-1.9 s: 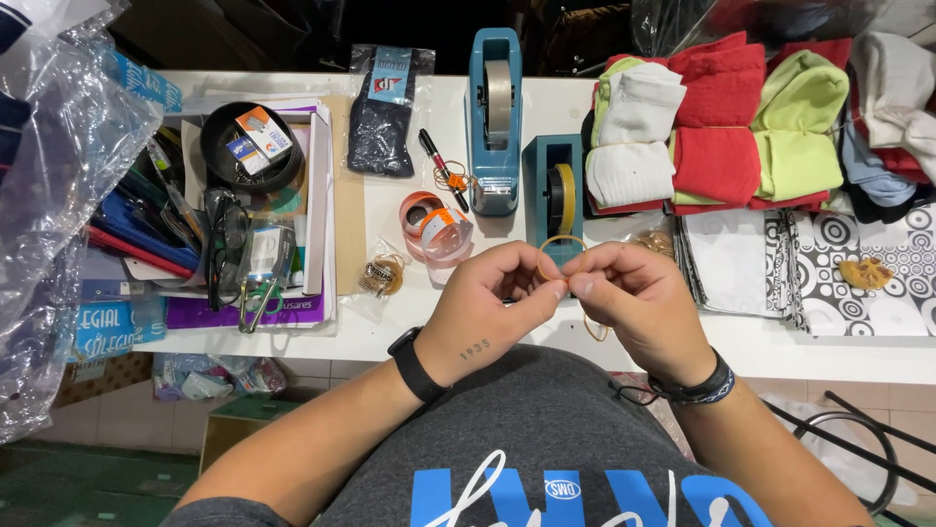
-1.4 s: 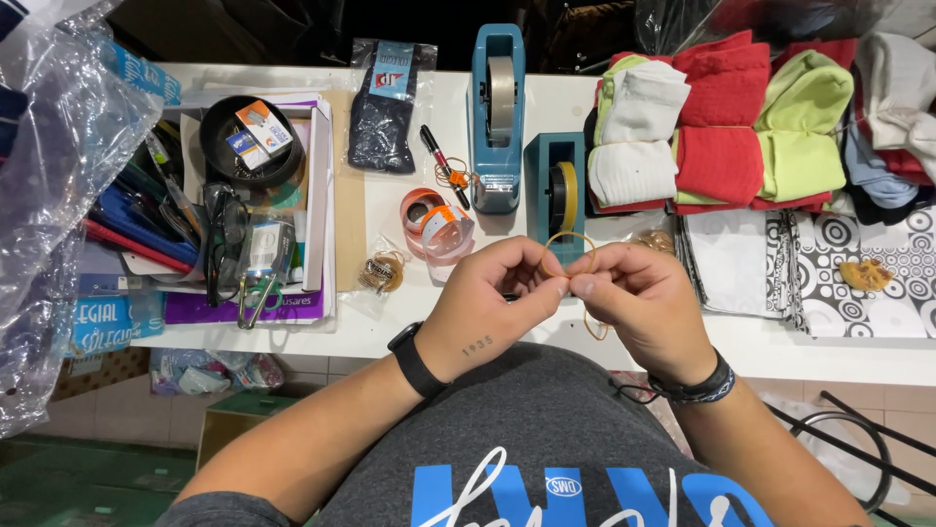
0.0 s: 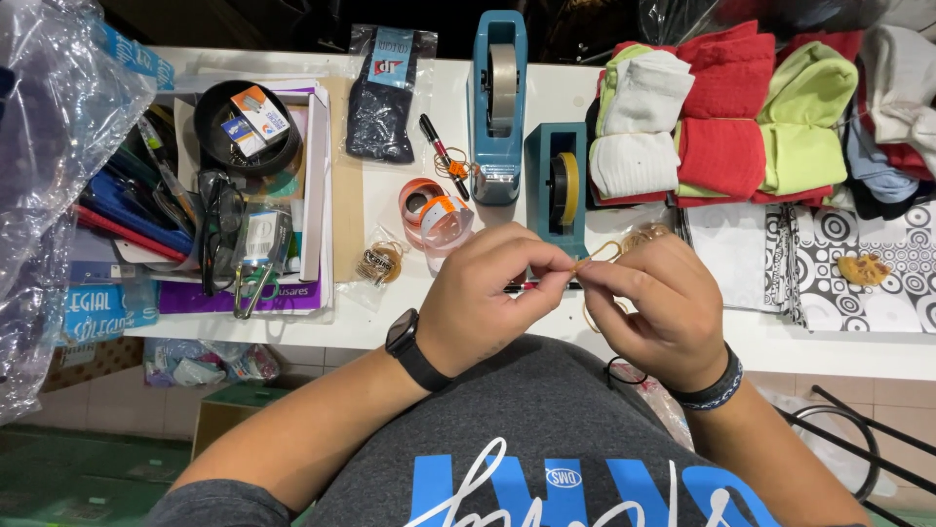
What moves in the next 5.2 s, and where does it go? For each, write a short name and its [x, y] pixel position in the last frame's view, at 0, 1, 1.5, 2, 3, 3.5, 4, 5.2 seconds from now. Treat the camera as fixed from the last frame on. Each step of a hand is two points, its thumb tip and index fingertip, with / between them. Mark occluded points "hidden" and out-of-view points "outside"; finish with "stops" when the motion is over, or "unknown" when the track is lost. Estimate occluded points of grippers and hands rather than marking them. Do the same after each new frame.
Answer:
tan rubber band: [597, 261] [618, 304] [604, 308] [574, 301] [574, 304] [572, 294] [555, 297] [559, 303]
left hand: [562, 268]/[571, 266] [593, 306]/[602, 300] [574, 287]/[580, 280] [570, 265]/[570, 265] [569, 273]/[572, 273] [570, 280]/[569, 262] [562, 272]/[564, 271] [567, 279]/[569, 278]
right hand: [592, 264]/[581, 268] [593, 311]/[610, 310] [602, 295]/[604, 307] [575, 293]/[589, 324] [577, 284]/[575, 270] [580, 267]/[582, 271] [575, 273]/[577, 259] [579, 277]/[576, 265]

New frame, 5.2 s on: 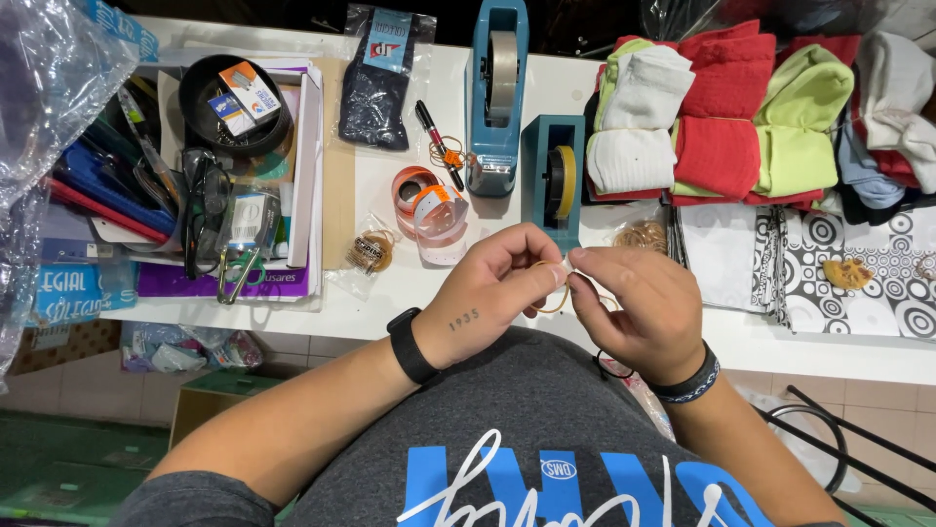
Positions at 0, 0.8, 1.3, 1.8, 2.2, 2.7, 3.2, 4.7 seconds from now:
tan rubber band: [553, 296] [553, 290] [568, 290] [561, 298] [567, 296] [563, 292] [567, 311] [591, 307]
left hand: [562, 271]/[564, 271] [562, 274]/[567, 268] [567, 278]/[571, 273] [570, 274]/[570, 276] [570, 290]/[567, 287] [563, 277]/[570, 260] [566, 294]/[575, 291] [485, 319]/[484, 316]
right hand: [573, 270]/[572, 258] [595, 263]/[582, 252] [587, 261]/[583, 273] [585, 259]/[583, 283] [580, 269]/[584, 300] [589, 266]/[589, 297] [576, 282]/[563, 305] [617, 301]/[616, 299]

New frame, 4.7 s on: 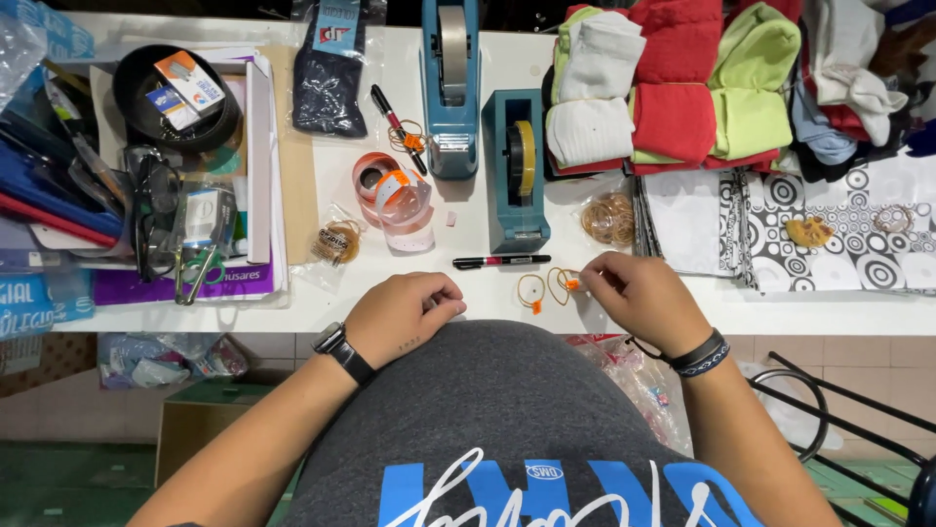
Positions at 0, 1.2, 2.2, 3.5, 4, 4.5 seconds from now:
coiled strip of orange price labels: [399, 201] [382, 199] [404, 208] [374, 207] [385, 204] [385, 204]
small orange price label: hidden hidden [377, 205] [472, 256] [511, 241] [559, 199]
left hand: [455, 303]/[455, 302] [395, 268]/[400, 268] [375, 225]/[389, 226] [344, 196]/[320, 193] [498, 242]/[502, 244] [508, 201]/[520, 193]
right hand: [587, 276]/[587, 275] [418, 275]/[417, 260] [433, 319]/[437, 329] [487, 259]/[479, 254] [528, 248]/[518, 244] [566, 199]/[564, 200]

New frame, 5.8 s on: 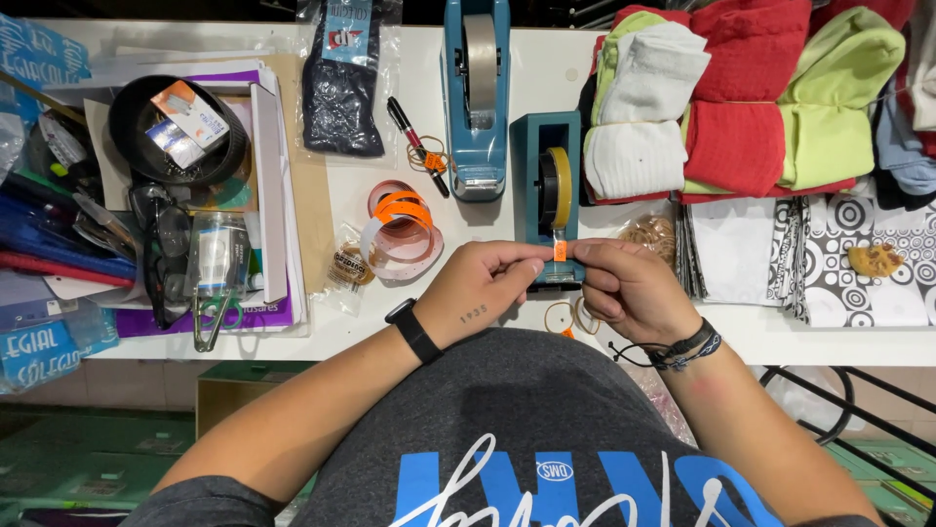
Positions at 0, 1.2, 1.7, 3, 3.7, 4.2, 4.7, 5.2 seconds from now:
small orange price label: [560, 252] [563, 253] [566, 289] hidden hidden [547, 302] [514, 307] [512, 318]
small clear bag of rubber bands: [348, 265] [348, 265] [348, 265] [348, 265] [348, 265] [348, 265] [351, 263] [333, 233]
left hand: [534, 264]/[551, 250] [536, 264]/[554, 251] [538, 301]/[557, 295] [535, 309]/[559, 283] [542, 312]/[565, 286] [467, 331]/[474, 325] [348, 297]/[359, 285] [330, 283]/[330, 273]
right hand: [581, 250]/[562, 248] [577, 252]/[561, 251] [572, 286]/[569, 291] [549, 290]/[554, 305] [552, 288]/[563, 318] [557, 311]/[555, 309] [519, 316]/[520, 312] [515, 328]/[518, 325]

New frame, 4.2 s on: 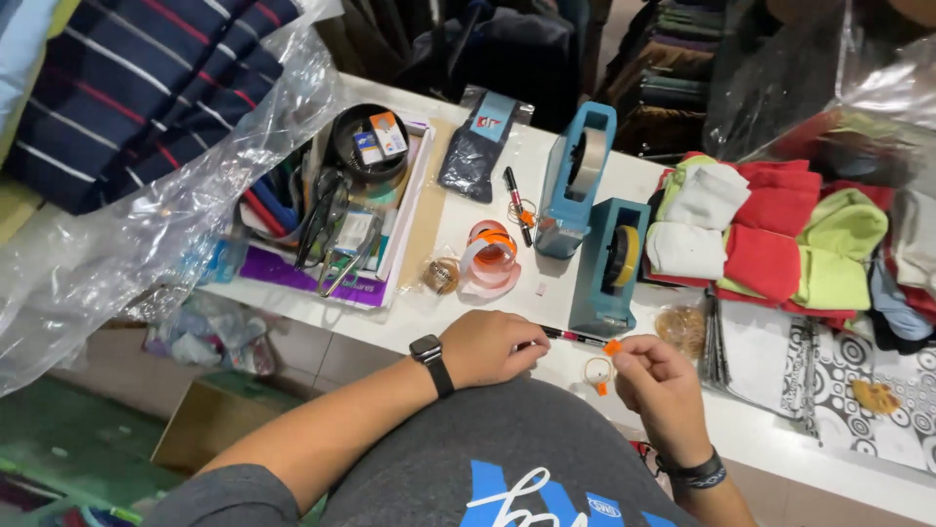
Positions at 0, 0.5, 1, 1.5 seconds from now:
small orange price label: [611, 347] [589, 336] [585, 345] [591, 360]
left hand: [541, 350]/[543, 352] [442, 303]/[454, 296] [429, 290]/[432, 282] [443, 282]/[441, 276]
right hand: [618, 355]/[616, 355] [592, 344]/[592, 342] [587, 353]/[588, 353] [593, 367]/[594, 371]

